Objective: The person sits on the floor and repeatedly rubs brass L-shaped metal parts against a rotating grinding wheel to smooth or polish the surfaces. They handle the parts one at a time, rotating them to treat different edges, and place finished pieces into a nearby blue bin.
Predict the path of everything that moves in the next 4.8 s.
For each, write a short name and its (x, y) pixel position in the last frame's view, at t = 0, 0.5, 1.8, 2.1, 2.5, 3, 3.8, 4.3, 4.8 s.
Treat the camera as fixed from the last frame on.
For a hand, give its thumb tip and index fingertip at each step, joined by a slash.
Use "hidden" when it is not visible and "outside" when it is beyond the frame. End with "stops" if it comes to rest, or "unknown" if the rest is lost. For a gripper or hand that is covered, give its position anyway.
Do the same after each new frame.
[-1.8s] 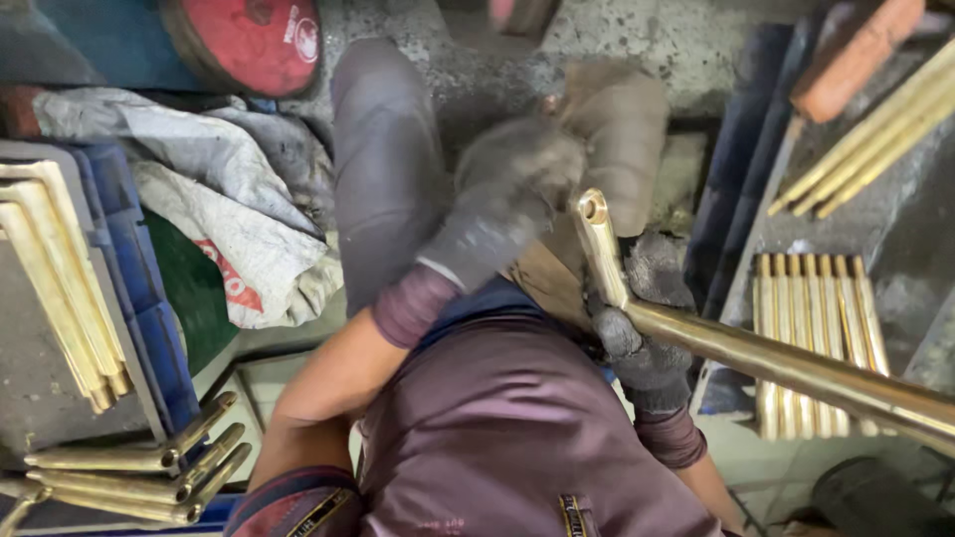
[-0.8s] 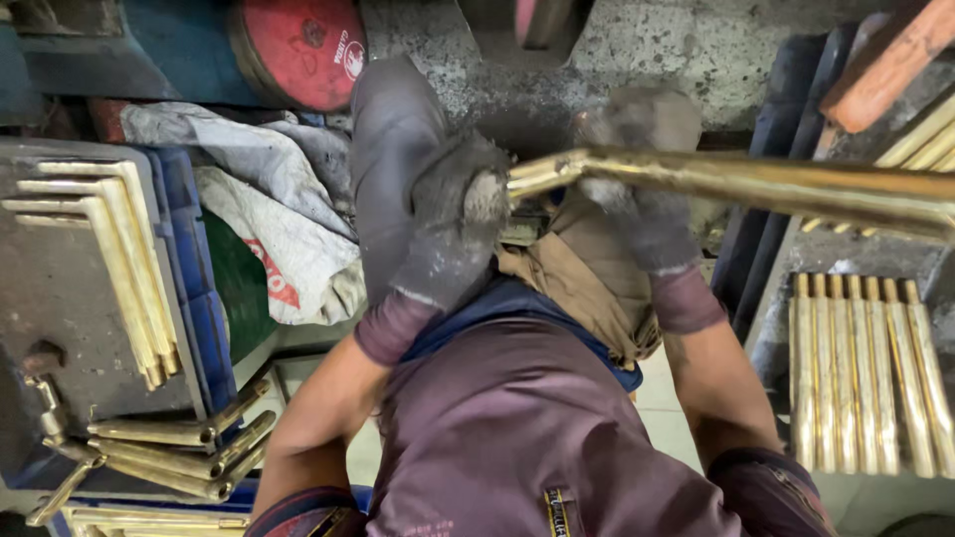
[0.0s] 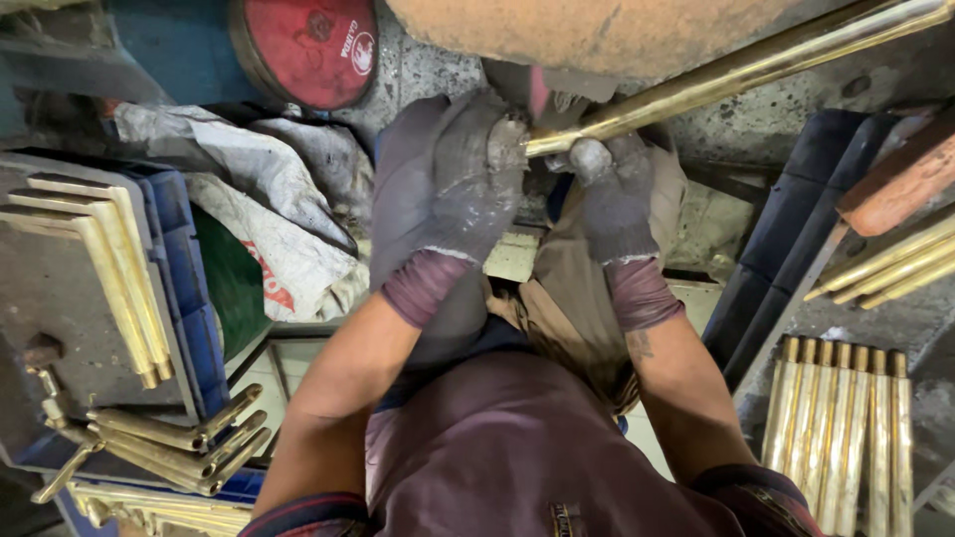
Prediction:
L-shaped brass pipe: (679, 94) (600, 106) (613, 111) (569, 152) (615, 109) (609, 112) (629, 119) (701, 356) (679, 240)
left hand: (513, 138)/(511, 119) (489, 130)/(482, 110) (503, 115)/(506, 78) (478, 158)/(481, 133) (493, 132)/(489, 108) (487, 99)/(484, 77) (507, 156)/(507, 112) (502, 287)/(524, 266) (512, 154)/(524, 132)
right hand: (581, 147)/(580, 136) (574, 135)/(578, 121) (667, 138)/(650, 111) (643, 146)/(628, 126) (644, 136)/(637, 124) (607, 150)/(627, 121) (621, 174)/(622, 143) (608, 308)/(631, 293) (626, 194)/(645, 167)

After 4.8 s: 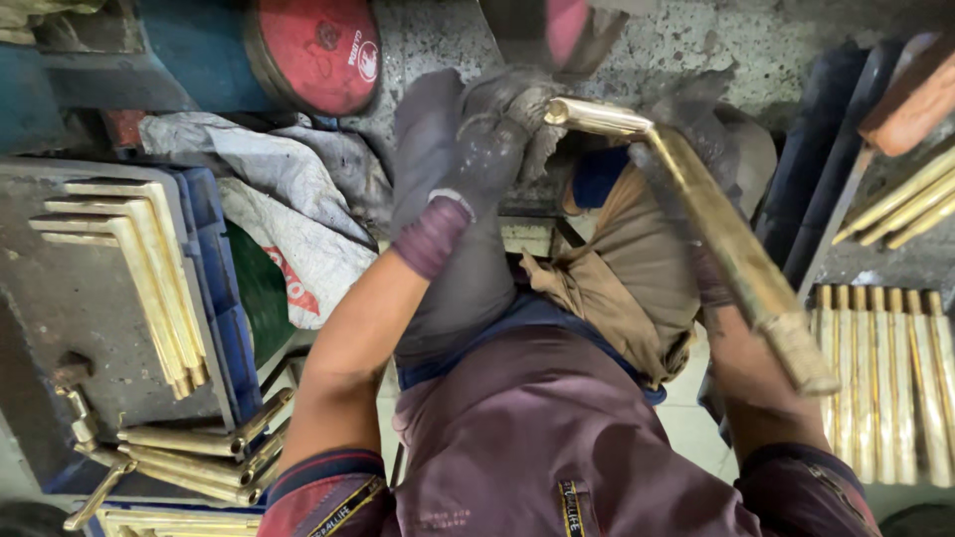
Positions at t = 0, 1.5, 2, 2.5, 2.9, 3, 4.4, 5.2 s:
L-shaped brass pipe: (698, 194) (669, 64) (635, 76) (686, 68) (631, 98) (642, 104) (739, 61) (778, 55)
left hand: (524, 129)/(532, 108) (528, 78)/(529, 71) (514, 93)/(518, 79) (547, 68)/(562, 83) (516, 61)/(539, 93) (526, 66)/(548, 96) (571, 79)/(585, 101) (615, 110)/(632, 116)
right hand: (638, 159)/(654, 130) (635, 107)/(633, 89) (645, 105)/(654, 61) (720, 100)/(724, 78) (672, 98)/(674, 71) (665, 109)/(687, 71) (696, 135)/(715, 86) (661, 134)/(703, 109)

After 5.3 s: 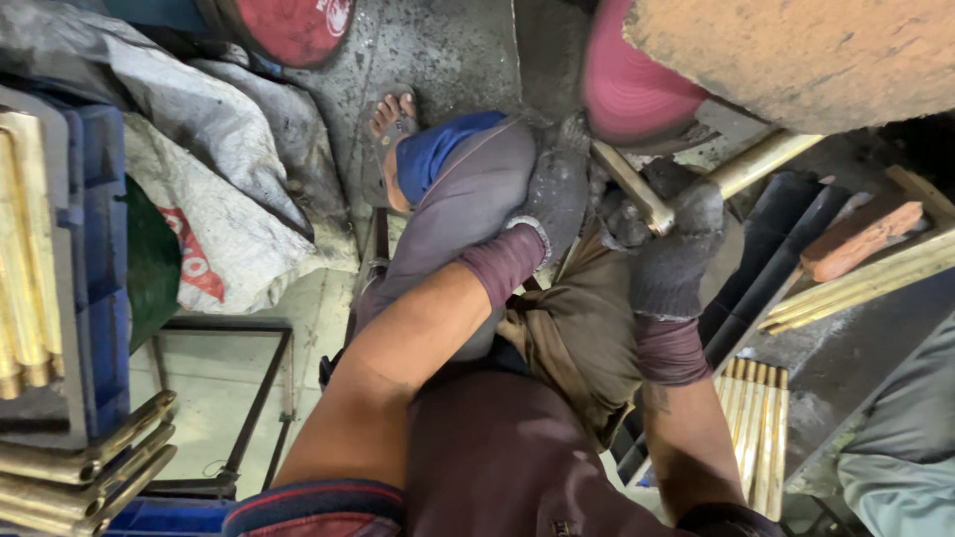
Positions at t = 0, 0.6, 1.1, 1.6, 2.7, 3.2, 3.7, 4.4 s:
L-shaped brass pipe: (751, 166) (636, 194) (685, 143) (686, 518) (713, 188) (706, 173) (721, 333) (674, 498)
left hand: (589, 175)/(594, 174) (551, 113)/(567, 133) (533, 133)/(545, 143) (597, 326)/(623, 295) (562, 183)/(573, 183) (561, 142)/(568, 150) (564, 265)/(572, 255) (596, 334)/(620, 327)
right hand: (641, 206)/(675, 195) (632, 214)/(656, 203) (607, 191)/(632, 164) (617, 478)/(649, 431) (665, 214)/(667, 220) (677, 194)/(681, 169) (617, 342)/(620, 311) (592, 436)/(614, 418)

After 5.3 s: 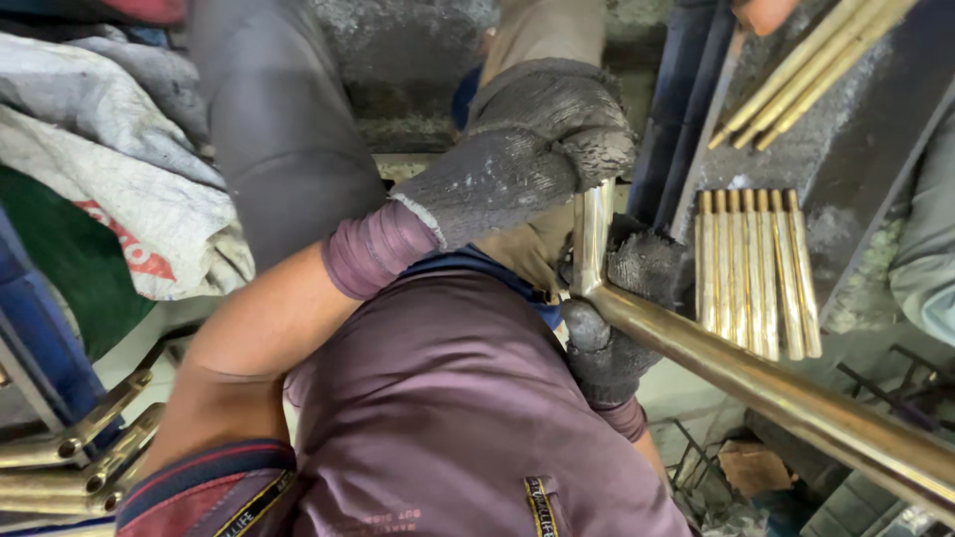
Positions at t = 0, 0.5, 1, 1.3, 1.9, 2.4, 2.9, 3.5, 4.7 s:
L-shaped brass pipe: (686, 346) outside outside outside outside outside outside (688, 354) outside
left hand: (522, 176)/(561, 154) outside outside outside outside outside outside (575, 172)/(611, 136) outside/(435, 9)
right hand: (571, 305)/(627, 266) (538, 35)/(519, 26) outside (528, 1)/outside (538, 2)/outside outside outside (592, 285)/(610, 258) (571, 5)/outside

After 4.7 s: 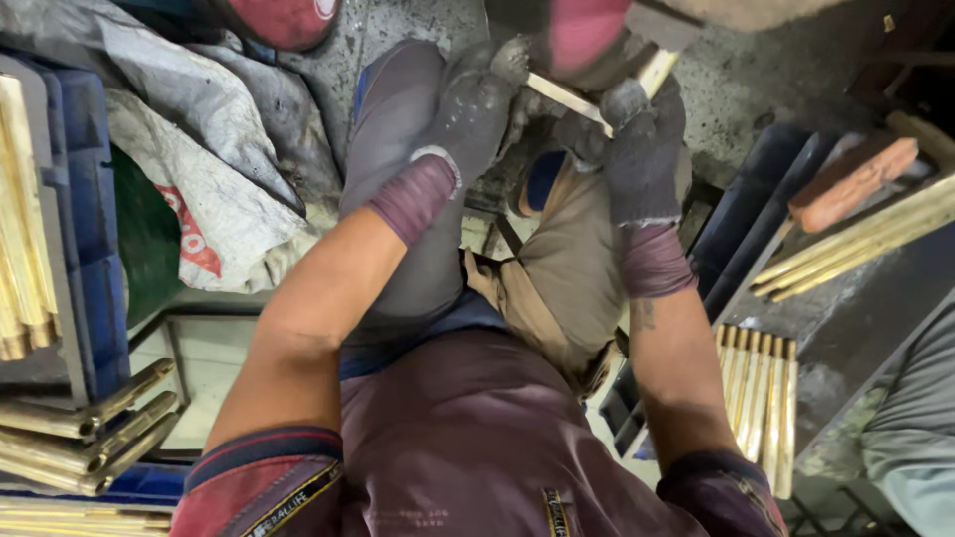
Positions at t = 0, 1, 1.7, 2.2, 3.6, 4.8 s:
L-shaped brass pipe: (655, 72) (672, 75) (698, 74) (727, 337) (666, 154) (620, 86)
left hand: (517, 54)/(523, 78) (524, 34)/(525, 63) (543, 55)/(539, 67) (552, 232)/(570, 194) (527, 149)/(534, 146) (489, 64)/(502, 60)
right hand: (639, 109)/(641, 67) (616, 115)/(675, 77) (640, 114)/(669, 83) (602, 310)/(624, 291) (606, 174)/(591, 173) (593, 114)/(613, 84)

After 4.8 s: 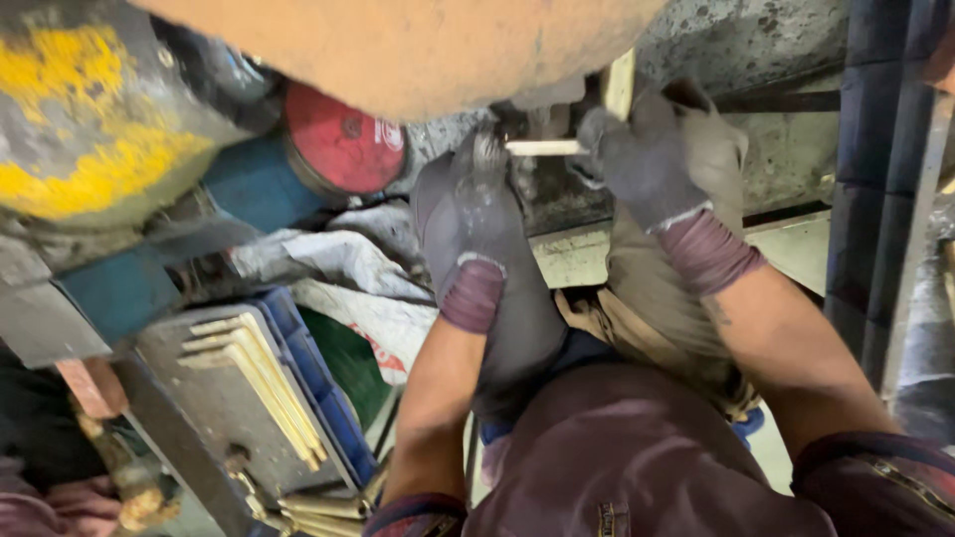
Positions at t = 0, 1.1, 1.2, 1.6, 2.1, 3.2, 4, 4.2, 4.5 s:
L-shaped brass pipe: (619, 85) (625, 61) (621, 58) (774, 187) (833, 413) (528, 420) (270, 435) (267, 425) (262, 427)
left hand: (494, 147)/(506, 133) (506, 146)/(518, 140) (501, 141)/(521, 141) (566, 235)/(582, 221) (653, 237)/(676, 205) (442, 429)/(414, 402) (286, 455)/(257, 444) (265, 439)/(247, 427) (263, 440)/(241, 428)
right hand: (605, 126)/(610, 89) (615, 112)/(608, 109) (610, 105)/(612, 110) (682, 268)/(686, 238) (715, 348)/(727, 340) (543, 371)/(528, 372) (524, 385)/(516, 361) (510, 391)/(499, 362) (518, 393)/(503, 365)

